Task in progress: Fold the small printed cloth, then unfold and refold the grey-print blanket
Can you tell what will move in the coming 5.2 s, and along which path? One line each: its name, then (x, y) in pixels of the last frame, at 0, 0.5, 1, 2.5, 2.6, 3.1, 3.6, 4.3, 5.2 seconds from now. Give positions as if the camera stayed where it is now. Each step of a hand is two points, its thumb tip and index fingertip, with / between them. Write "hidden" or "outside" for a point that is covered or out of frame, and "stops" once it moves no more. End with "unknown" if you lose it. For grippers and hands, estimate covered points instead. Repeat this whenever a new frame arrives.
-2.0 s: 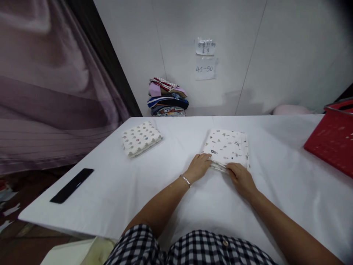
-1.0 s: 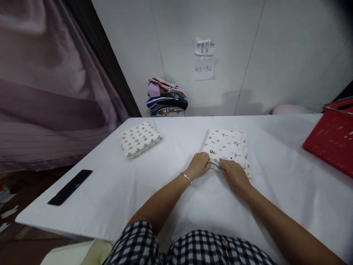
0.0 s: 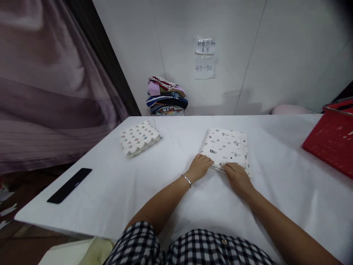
left hand: (209, 164)/(213, 164) (208, 164)/(212, 163) (211, 166)/(213, 168) (201, 161)/(203, 161) (201, 160)/(203, 160) (199, 159)/(200, 155) (198, 159)/(200, 154) (200, 151)/(201, 151) (213, 139)/(206, 137)
right hand: (227, 171)/(221, 168) (229, 170)/(222, 165) (228, 168)/(223, 163) (217, 167)/(214, 162) (212, 165)/(210, 161) (209, 161)/(205, 160) (205, 160)/(202, 158) (201, 161)/(199, 162) (201, 163)/(200, 166)

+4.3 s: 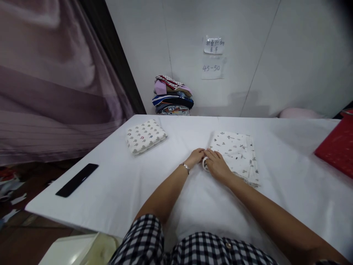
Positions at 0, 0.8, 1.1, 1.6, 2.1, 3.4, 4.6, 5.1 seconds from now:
white folded cloth with small scattered prints: (234, 155) (234, 156) (234, 158) (234, 159) (232, 160) (230, 162) (233, 157) (233, 157)
left hand: (206, 153)/(208, 152) (220, 141)/(212, 138) (219, 138)/(212, 134) (217, 138)/(211, 134) (212, 136)/(210, 135) (224, 190)/(222, 176) (206, 171)/(211, 162) (205, 167)/(208, 162)
right hand: (208, 163)/(205, 163) (208, 165)/(206, 168) (211, 170)/(206, 172) (207, 178)/(201, 174) (208, 180)/(200, 174) (211, 139)/(213, 136) (250, 184)/(245, 178) (247, 183)/(238, 176)

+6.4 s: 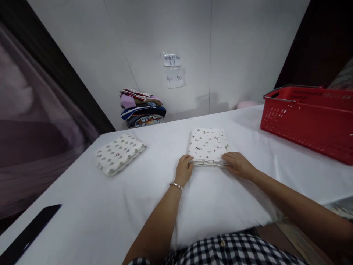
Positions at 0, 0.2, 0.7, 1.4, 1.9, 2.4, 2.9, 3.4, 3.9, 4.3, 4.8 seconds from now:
right hand: (228, 165)/(222, 159) (227, 162)/(222, 157) (231, 157)/(224, 154) (227, 147)/(225, 147) (221, 143)/(224, 145) (225, 141)/(225, 144) (220, 137)/(222, 142) (221, 136)/(223, 140) (223, 137)/(224, 138) (224, 146)/(225, 140) (227, 166)/(222, 161)

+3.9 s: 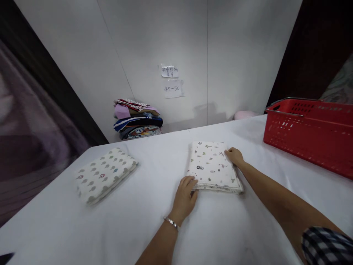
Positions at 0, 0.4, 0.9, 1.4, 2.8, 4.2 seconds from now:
left hand: (195, 191)/(200, 182) (195, 191)/(199, 182) (190, 187)/(193, 179) (186, 189)/(190, 181) (189, 193)/(191, 184) (190, 187)/(193, 180)
right hand: (226, 152)/(227, 154) (228, 164)/(229, 156) (235, 193)/(228, 186) (232, 195)/(224, 188) (196, 186)/(192, 182) (202, 190)/(200, 190)

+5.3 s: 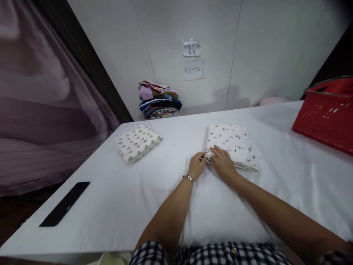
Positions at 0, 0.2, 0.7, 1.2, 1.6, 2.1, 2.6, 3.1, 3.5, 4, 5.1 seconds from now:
left hand: (205, 158)/(208, 153) (205, 159)/(208, 152) (208, 162)/(209, 153) (205, 160)/(208, 154) (205, 160)/(208, 154) (205, 160)/(207, 155) (205, 159)/(207, 155) (205, 159)/(207, 155) (207, 161)/(209, 158) (204, 159)/(206, 156) (201, 159)/(201, 160)
right hand: (212, 160)/(211, 160) (210, 159)/(209, 159) (213, 159)/(209, 161) (214, 161)/(209, 160) (252, 169)/(245, 162) (252, 162)/(252, 166) (248, 159)/(252, 171) (245, 161)/(252, 167) (253, 161)/(258, 166) (251, 163)/(255, 164) (246, 159)/(254, 163)

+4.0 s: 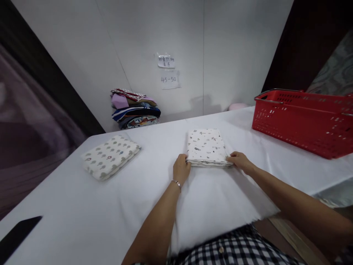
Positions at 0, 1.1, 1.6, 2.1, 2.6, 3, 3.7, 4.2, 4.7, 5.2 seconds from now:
left hand: (187, 162)/(188, 159) (184, 163)/(184, 164) (184, 164)/(184, 164) (184, 164)/(185, 164) (182, 162)/(182, 163) (182, 163)/(182, 162) (188, 168)/(193, 164) (191, 174)/(193, 169) (197, 172)/(193, 168) (205, 166)/(201, 156)
right hand: (226, 160)/(229, 160) (221, 157)/(228, 159) (220, 156)/(227, 157) (223, 163)/(229, 163) (217, 152)/(220, 152) (217, 164)/(225, 168) (224, 159)/(227, 160) (228, 162)/(229, 154) (219, 177)/(212, 164) (207, 147)/(208, 139)

